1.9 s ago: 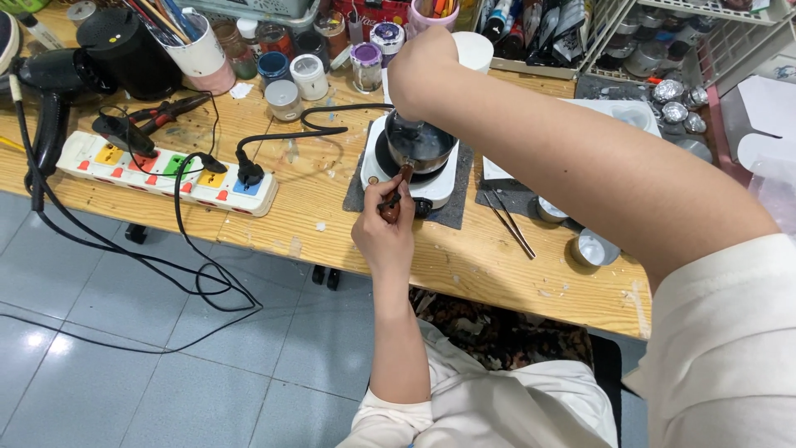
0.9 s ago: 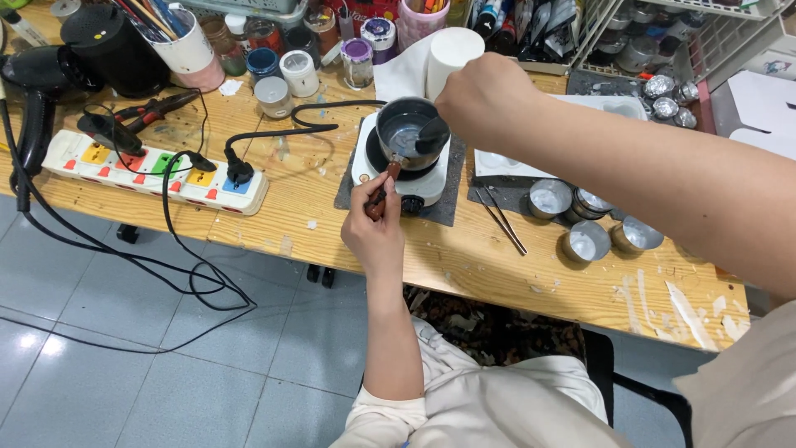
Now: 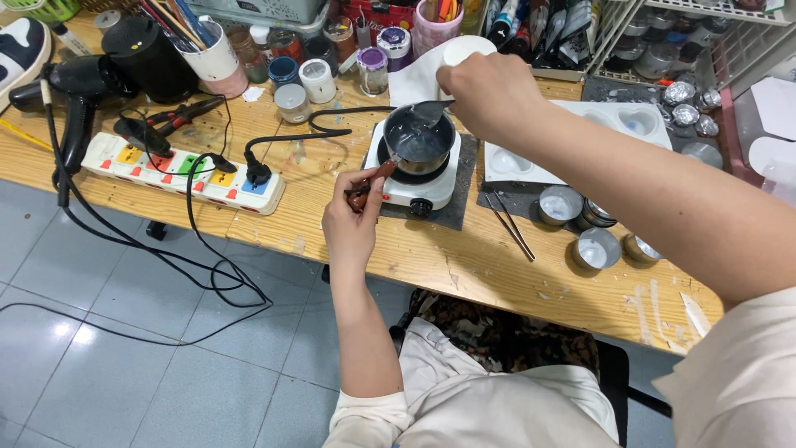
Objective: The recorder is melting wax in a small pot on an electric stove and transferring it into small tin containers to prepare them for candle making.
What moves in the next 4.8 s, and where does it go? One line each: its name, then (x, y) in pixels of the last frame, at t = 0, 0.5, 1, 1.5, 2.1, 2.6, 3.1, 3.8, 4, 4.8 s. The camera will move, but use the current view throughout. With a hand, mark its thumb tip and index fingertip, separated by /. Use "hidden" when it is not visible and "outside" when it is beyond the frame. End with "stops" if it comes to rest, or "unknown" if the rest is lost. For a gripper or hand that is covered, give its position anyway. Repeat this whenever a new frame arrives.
metal spoon: (442, 106) (436, 113) (458, 118) (455, 102) (454, 123) (460, 108) (452, 109) (453, 102) (448, 109) (462, 124)
left hand: (380, 181)/(372, 175) (382, 180)/(373, 173) (382, 183)/(374, 174) (384, 183)/(374, 173) (386, 183)/(375, 174) (384, 185)/(375, 173) (384, 185)/(374, 174) (384, 185)/(374, 173) (383, 184)/(372, 174) (390, 197)/(358, 180)
right hand: (459, 106)/(457, 89) (434, 110)/(441, 104) (456, 95)/(459, 117) (472, 76)/(470, 91) (457, 98)/(460, 118) (486, 74)/(474, 95) (449, 114)/(461, 110) (459, 106)/(470, 101) (453, 119)/(467, 112) (470, 135)/(473, 130)

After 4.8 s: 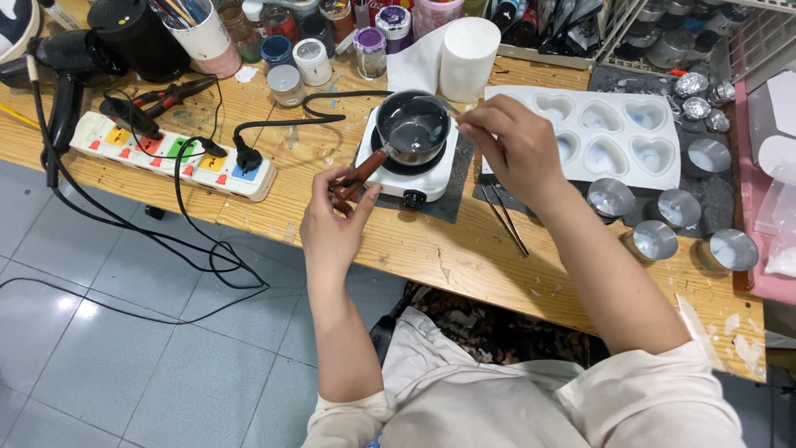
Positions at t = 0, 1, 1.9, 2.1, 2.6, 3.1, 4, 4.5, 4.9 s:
left hand: (379, 190)/(347, 171) (421, 207)/(399, 210) stops
right hand: (463, 125)/(466, 121) (475, 102)/(472, 108) (486, 86)/(476, 98) (479, 101)/(476, 105) (472, 92)/(464, 109) (495, 91)/(484, 104) (494, 86)/(481, 102) (462, 114)/(462, 113) (471, 90)/(467, 108)

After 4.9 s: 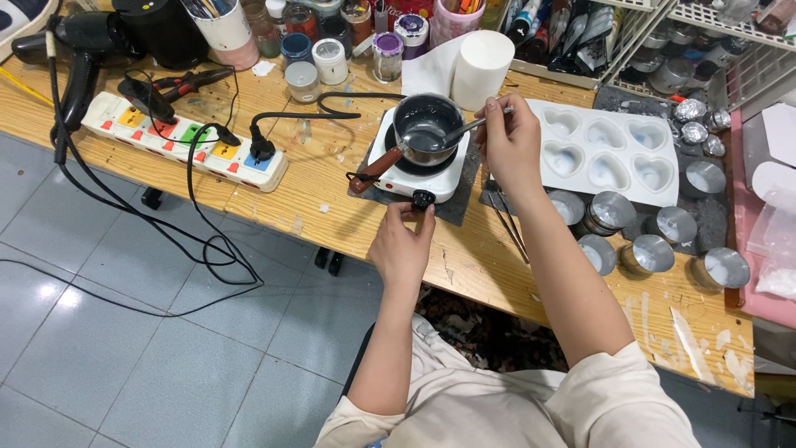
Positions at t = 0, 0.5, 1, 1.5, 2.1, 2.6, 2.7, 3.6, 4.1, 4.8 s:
metal spoon: (469, 126) (477, 113) (475, 115) (469, 122) (472, 120) (472, 120) (477, 113) (472, 104) (449, 100) (455, 118)
left hand: (430, 210)/(409, 214) (430, 209)/(409, 215) (430, 209)/(409, 213) (431, 210)/(410, 215) (431, 210)/(410, 215) (431, 210)/(410, 215) (430, 210)/(410, 215) (431, 209)/(408, 213) (393, 181)/(348, 163) (382, 176)/(372, 171)
right hand: (490, 101)/(484, 117) (519, 95)/(504, 109) (493, 102)/(490, 110) (494, 95)/(486, 112) (521, 99)/(505, 113) (520, 101)/(505, 114) (523, 100)/(507, 111) (490, 121)/(491, 118) (465, 113)/(462, 104) (471, 115)/(470, 108)

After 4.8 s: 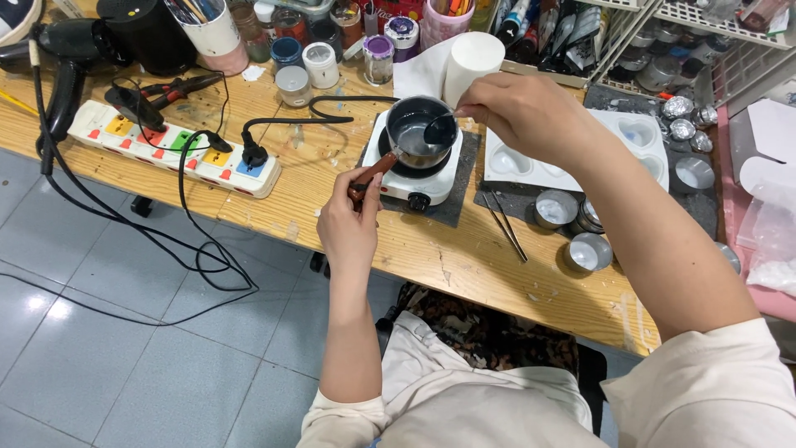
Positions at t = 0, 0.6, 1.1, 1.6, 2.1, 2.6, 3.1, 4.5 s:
metal spoon: (451, 119) (451, 89) (449, 128) (448, 123) (462, 101) (420, 105) (484, 85) (471, 95)
left hand: (379, 178)/(368, 173) (380, 178)/(369, 173) (380, 178)/(368, 171) (381, 178)/(367, 173) (382, 179)/(368, 172) (380, 180)/(368, 172) (350, 147)/(328, 135) (348, 149)/(329, 147)
right hand: (467, 117)/(466, 109) (475, 83)/(472, 82) (461, 126)/(466, 120) (458, 127)/(475, 122) (465, 70)/(483, 78) (422, 80)/(432, 82) (513, 71)/(513, 74) (490, 100)/(490, 96)

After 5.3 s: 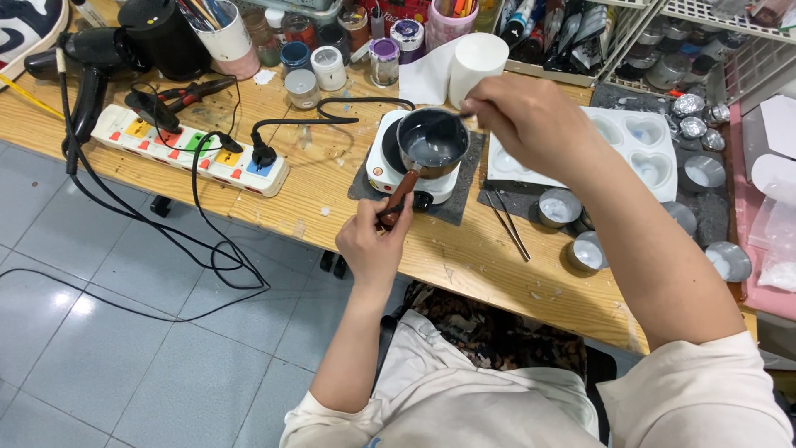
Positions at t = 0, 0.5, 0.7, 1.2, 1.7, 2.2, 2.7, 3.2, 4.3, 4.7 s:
small steel pot with wooden handle: (432, 142) (427, 135) stops
metal spoon: (456, 117) (457, 119) (447, 104) (446, 102) (454, 100) (464, 119) (471, 96) (446, 115) (482, 118) (489, 124)
left hand: (411, 200)/(386, 209) (430, 194)/(411, 208) (434, 194)/(416, 210) (438, 192)/(420, 209) (435, 189)/(417, 206) (447, 195)/(419, 197) (442, 211)/(422, 190) (426, 207)/(412, 190) (343, 167)/(344, 153) (345, 170)/(344, 157)
right hand: (473, 110)/(476, 106) (478, 114)/(473, 105) (466, 111)/(462, 103) (466, 108)/(465, 98) (469, 97)/(476, 94) (496, 86)/(482, 106) (509, 83)/(501, 90) (455, 118)/(463, 115) (519, 144)/(511, 140) (527, 151)/(513, 142)

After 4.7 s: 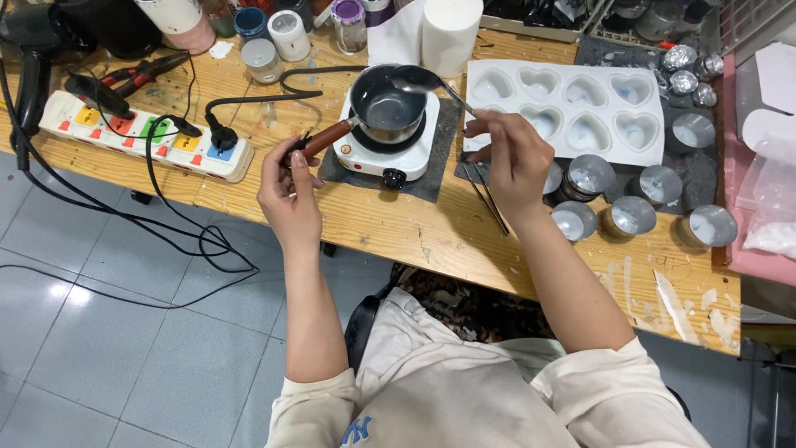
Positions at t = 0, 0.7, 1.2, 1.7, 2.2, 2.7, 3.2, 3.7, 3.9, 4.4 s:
metal spoon: (450, 92) (459, 103) (460, 104) (461, 111) (597, 136) (768, 221) (712, 224) (702, 228) stops
left hand: (300, 154)/(299, 140) (311, 160)/(300, 146) (314, 163)/(303, 149) (322, 162)/(314, 145) (320, 160)/(297, 137) (358, 206)/(321, 191) (399, 217)/(372, 199) (408, 203)/(387, 198) stops
right hand: (492, 120)/(478, 111) (508, 119)/(487, 108) (503, 126)/(483, 110) (487, 131)/(470, 114) (653, 183)/(633, 163) (782, 255)/(786, 235) (683, 259)/(695, 245) (681, 263)/(692, 243) (674, 264)/(686, 243) (664, 267)/(680, 258)

